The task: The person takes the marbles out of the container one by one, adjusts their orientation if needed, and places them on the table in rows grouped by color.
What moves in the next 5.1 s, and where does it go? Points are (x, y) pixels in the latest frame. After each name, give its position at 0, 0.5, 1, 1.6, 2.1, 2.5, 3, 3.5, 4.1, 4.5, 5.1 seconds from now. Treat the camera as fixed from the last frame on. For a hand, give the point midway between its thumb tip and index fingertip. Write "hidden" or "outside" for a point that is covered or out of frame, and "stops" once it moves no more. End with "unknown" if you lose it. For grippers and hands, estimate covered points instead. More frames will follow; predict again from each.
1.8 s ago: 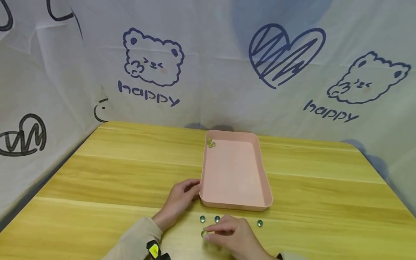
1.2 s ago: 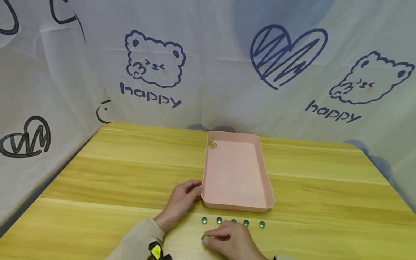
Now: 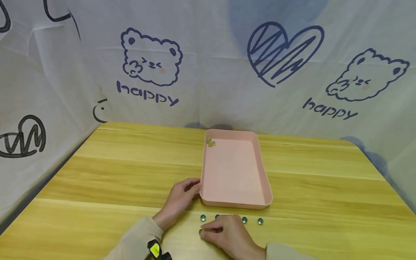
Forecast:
blue glass marble: (217, 217) (217, 217) (217, 217) (217, 216) (218, 215) (218, 215) (219, 214) (223, 212) (227, 212) stops

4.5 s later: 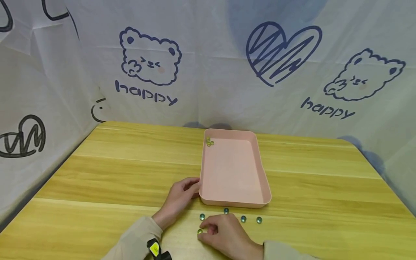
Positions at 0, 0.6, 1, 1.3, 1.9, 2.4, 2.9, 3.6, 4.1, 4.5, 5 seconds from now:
yellow glass marble: (212, 143) (212, 143) (212, 143) (212, 143) (212, 143) (212, 143) (212, 143) (211, 144) (212, 141) (212, 133) (211, 133)
right hand: (197, 228) (197, 227) (208, 186) (217, 155) (218, 126) (214, 131) (212, 139) (208, 142) (211, 142) (210, 133) (210, 133)

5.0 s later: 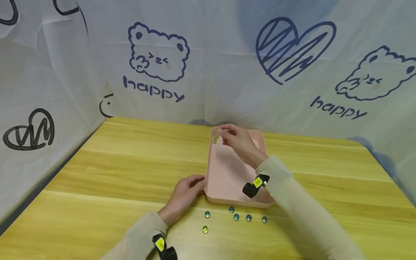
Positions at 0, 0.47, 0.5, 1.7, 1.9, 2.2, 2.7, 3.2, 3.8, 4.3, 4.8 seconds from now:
yellow glass marble: (218, 131) (222, 145) (222, 147) (223, 195) (224, 203) (223, 218) (219, 235) (219, 231) stops
right hand: (216, 131) (222, 145) (221, 147) (221, 191) (222, 198) (222, 213) (217, 230) stops

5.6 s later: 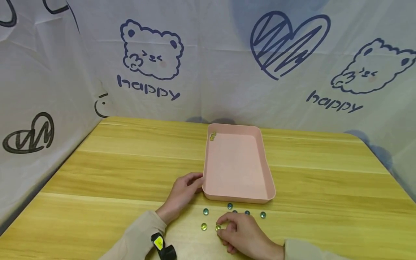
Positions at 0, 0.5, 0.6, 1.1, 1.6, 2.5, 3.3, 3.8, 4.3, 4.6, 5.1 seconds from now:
right hand: (213, 225) (213, 225) (213, 225) (213, 225) (213, 225) (217, 223) (223, 178) (226, 161) (229, 145) (228, 135) (221, 124)

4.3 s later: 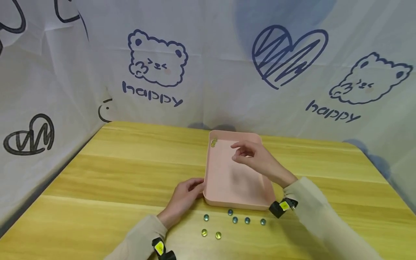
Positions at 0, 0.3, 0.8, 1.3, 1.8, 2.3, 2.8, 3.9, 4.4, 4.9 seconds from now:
right hand: (230, 151) (229, 141) (223, 130) (220, 134) (217, 140) (212, 142) (211, 145) (212, 146) (211, 139) (211, 136)

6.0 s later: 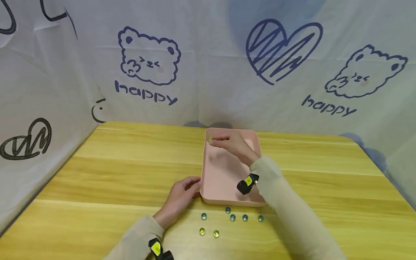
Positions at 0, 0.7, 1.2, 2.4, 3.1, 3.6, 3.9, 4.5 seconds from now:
yellow glass marble: (211, 140) (215, 144) (217, 145) (223, 152) (229, 166) (232, 176) (234, 183) (237, 200)
right hand: (209, 140) (213, 143) (215, 145) (221, 151) (225, 165) (229, 175) (231, 181) (233, 197)

